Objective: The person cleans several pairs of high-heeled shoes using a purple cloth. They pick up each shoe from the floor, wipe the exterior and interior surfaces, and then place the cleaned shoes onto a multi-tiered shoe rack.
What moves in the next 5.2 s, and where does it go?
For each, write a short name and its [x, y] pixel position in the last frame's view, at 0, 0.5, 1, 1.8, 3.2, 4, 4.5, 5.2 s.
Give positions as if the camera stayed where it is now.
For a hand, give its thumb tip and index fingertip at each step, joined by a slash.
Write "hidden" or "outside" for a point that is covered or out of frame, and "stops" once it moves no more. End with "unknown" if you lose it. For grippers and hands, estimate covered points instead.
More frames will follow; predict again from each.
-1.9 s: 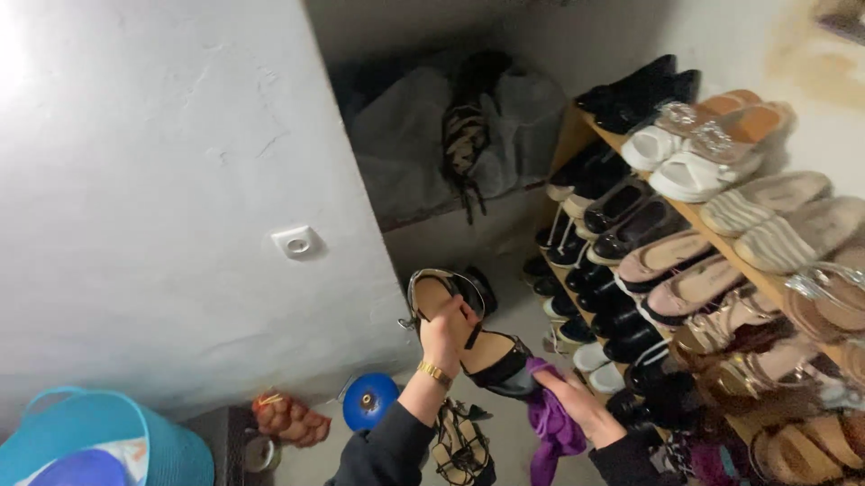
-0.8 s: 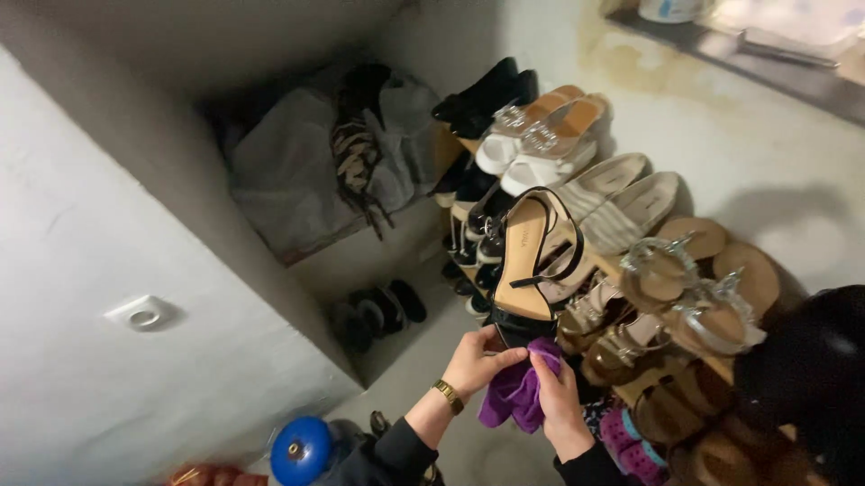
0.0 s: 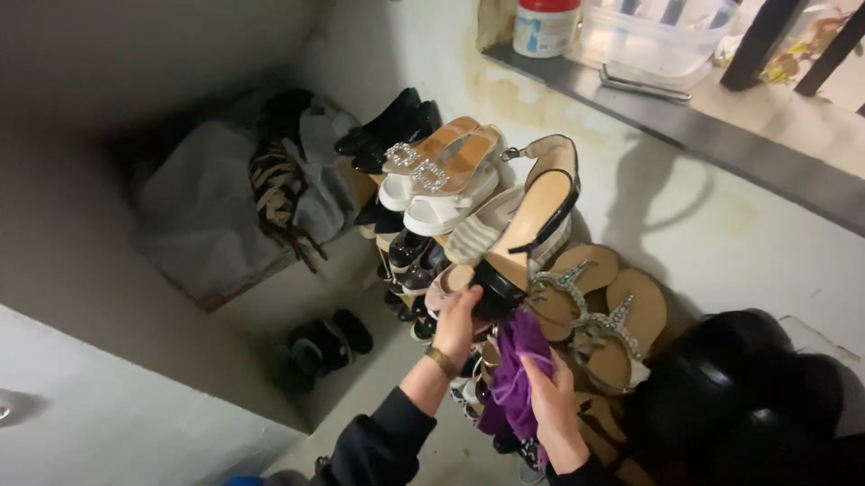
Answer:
purple cloth: [518, 371] [526, 371] [521, 360] [495, 351] outside outside outside [415, 473]
black ankle-strap stiletto sandal: [531, 227] [502, 198] [492, 185] [487, 180] stops
black ankle-strap stiletto sandal: [357, 464] [357, 464] [357, 464] [357, 464] [357, 464] [350, 456] [352, 460] [324, 426]
left hand: [475, 290]/[482, 295] [454, 234]/[465, 240] [453, 219]/[437, 216] [453, 263]/[421, 239] outside outside/[365, 472] outside [370, 475]/[350, 446]
right hand: [525, 355]/[522, 346] [533, 354]/[531, 339] [530, 347]/[527, 333] [503, 331]/[500, 318] [410, 474]/[415, 471] outside outside [412, 455]/[416, 459]

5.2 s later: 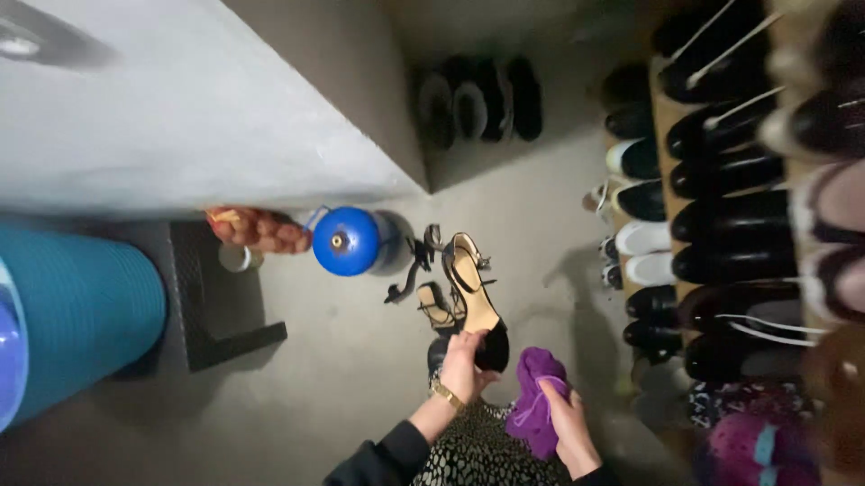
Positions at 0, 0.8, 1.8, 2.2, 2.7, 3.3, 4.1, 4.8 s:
purple cloth: [537, 398] outside outside outside outside outside outside outside
black ankle-strap stiletto sandal: [476, 304] [553, 337] [559, 413] [670, 451] [579, 390] [596, 410] [534, 359] [517, 373]
left hand: [496, 382]/[485, 333] outside/[591, 478] outside outside [535, 478]/outside [571, 468]/outside [425, 386]/[593, 420] [366, 439]/[525, 446]
right hand: [545, 380]/[542, 380] [602, 448]/[591, 432] outside outside outside outside outside outside

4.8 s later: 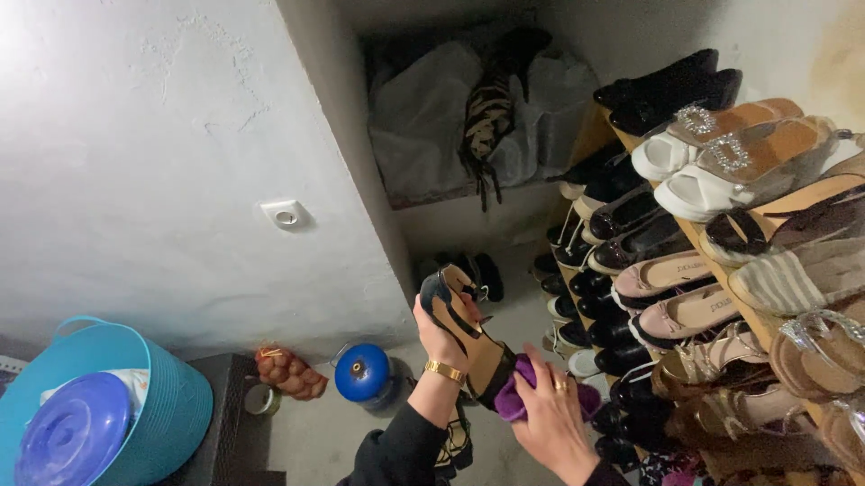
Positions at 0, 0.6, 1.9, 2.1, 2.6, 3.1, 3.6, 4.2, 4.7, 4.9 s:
purple cloth: [524, 392] [522, 402] [600, 411] [598, 403] [574, 358] [499, 394] [553, 380] [565, 368] [595, 343] [615, 341]
black ankle-strap stiletto sandal: [468, 340] [452, 331] [526, 365] [524, 362] [516, 339] [541, 348] [545, 355] [506, 330] [517, 353] [526, 350]
left hand: [421, 291]/[458, 292] [397, 288]/[426, 281] [473, 388]/[484, 340] [472, 385]/[483, 341] [482, 374]/[480, 332] [499, 393]/[498, 335] [496, 404]/[502, 340] [465, 368]/[463, 325] [477, 392]/[479, 348] [474, 378]/[472, 350]
right hand: [510, 409]/[515, 374] [520, 422]/[516, 408] [596, 360]/[586, 361] [592, 354]/[590, 351] [560, 365]/[568, 342] [497, 392]/[495, 366] [495, 391]/[480, 382] [584, 352]/[580, 338] [594, 322]/[598, 311] [640, 318]/[628, 339]

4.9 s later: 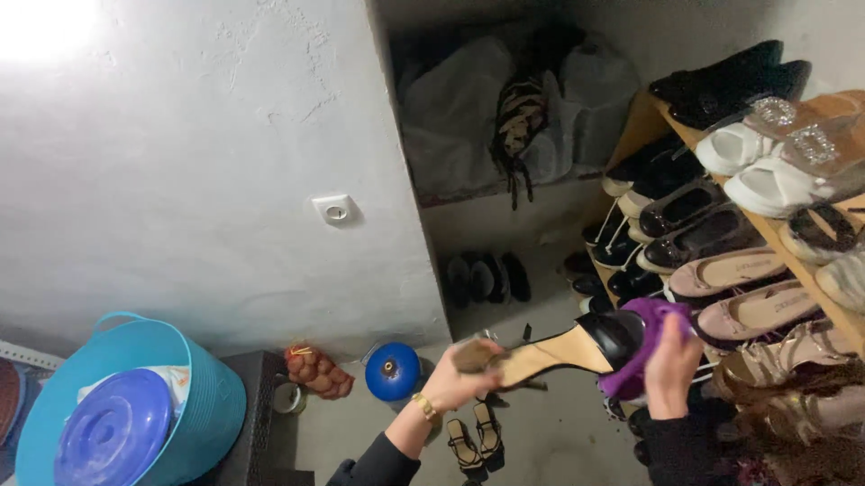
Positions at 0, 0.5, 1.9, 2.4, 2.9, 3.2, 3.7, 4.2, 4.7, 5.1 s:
purple cloth: [642, 344] [532, 371] [619, 369] [518, 351] [545, 397] [536, 412] [582, 425] [614, 433] [705, 445] [747, 485]
black ankle-strap stiletto sandal: [551, 351] [507, 340] [502, 343] [500, 322] [467, 334] [479, 343] [542, 360] [576, 376] [714, 341] [861, 316]
left hand: [501, 379]/[497, 350] [484, 338]/[487, 342] [524, 354]/[514, 317] [548, 362]/[547, 355] [510, 347]/[527, 308] [527, 359]/[546, 318] [519, 387]/[523, 378] [499, 342]/[505, 357] [584, 328]/[597, 335] [710, 308]/[715, 310]
right hand: [669, 321]/[655, 342] [521, 372]/[533, 353] [657, 346]/[655, 340] [504, 339]/[531, 302] [536, 386]/[550, 345] [550, 377]/[555, 359] [598, 382]/[610, 377] [631, 389]/[641, 376] [750, 411]/[761, 393] [788, 458]/[797, 440]

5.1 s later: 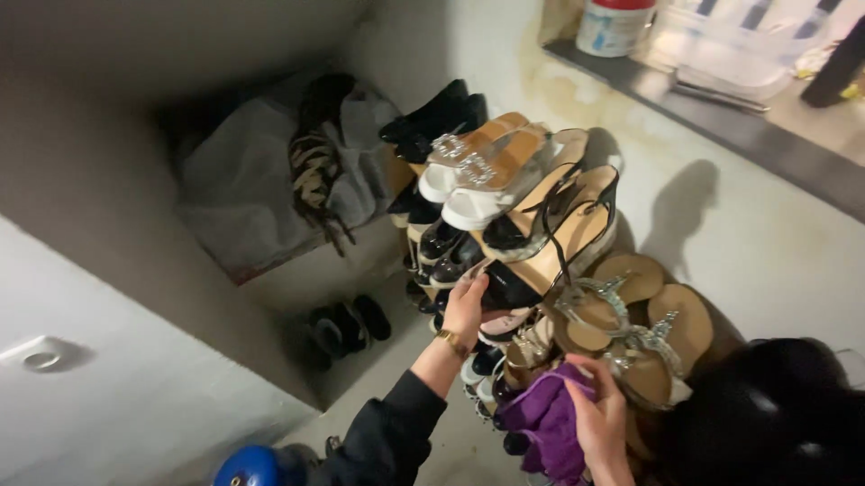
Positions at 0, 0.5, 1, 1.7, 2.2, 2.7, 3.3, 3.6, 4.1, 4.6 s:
purple cloth: [547, 421] [566, 426] [549, 409] [473, 421] [448, 484] outside outside outside outside [426, 437]
black ankle-strap stiletto sandal: [551, 251] [581, 243] [584, 230] [595, 222] stops
black strappy block-heel sandal: [392, 462] [392, 462] [392, 462] [392, 462] [392, 462] [392, 462] [386, 475] [388, 476] [385, 455] [373, 429]
left hand: [481, 275]/[492, 272] [530, 261]/[525, 267] [535, 250]/[534, 255] [399, 303]/[406, 305] [343, 461]/[350, 464] outside outside outside [405, 472]/[405, 478] [371, 434]/[355, 411]
right hand: [568, 381]/[571, 362] [582, 400]/[587, 380] [567, 383]/[571, 362] [472, 390]/[476, 374] [444, 463]/[448, 445] outside outside outside outside [422, 430]/[423, 422]

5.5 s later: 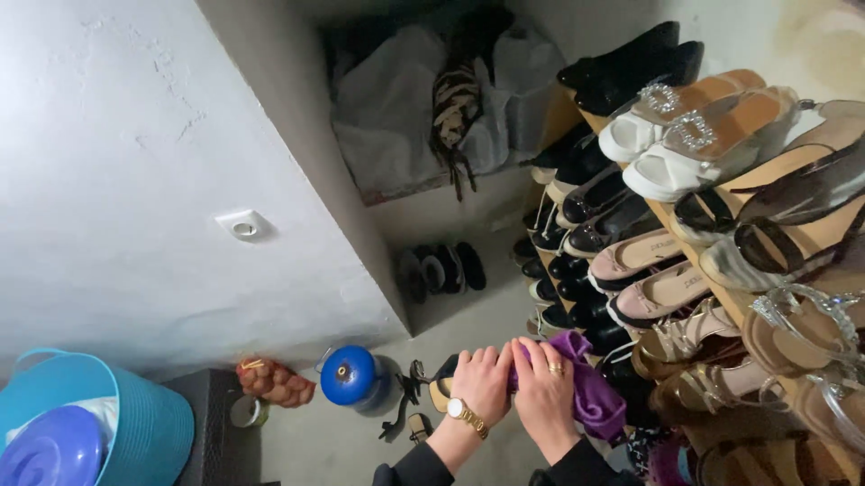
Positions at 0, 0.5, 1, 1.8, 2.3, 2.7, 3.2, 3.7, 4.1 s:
purple cloth: [584, 385] [555, 368] [575, 384] [559, 381] [569, 381] [544, 375] [535, 435] [534, 443] [544, 430]
black strappy block-heel sandal: [466, 382] [475, 389] [485, 385] [486, 388] [483, 385] [477, 388] [494, 367] [490, 376] [476, 384]
left hand: [504, 380]/[509, 344] [484, 394]/[494, 349] [478, 397]/[486, 353] [485, 401]/[493, 356] [471, 395]/[484, 353] [471, 398]/[485, 361] [479, 371]/[481, 327] [444, 334]/[437, 311] [412, 309]/[433, 311]
right hand: [522, 368]/[519, 341] [542, 377]/[539, 353] [582, 404]/[573, 377] [539, 405]/[526, 368] [574, 407]/[567, 399] [557, 393]/[545, 389] [546, 400]/[544, 383] [547, 409]/[545, 394] [543, 414]/[540, 406]

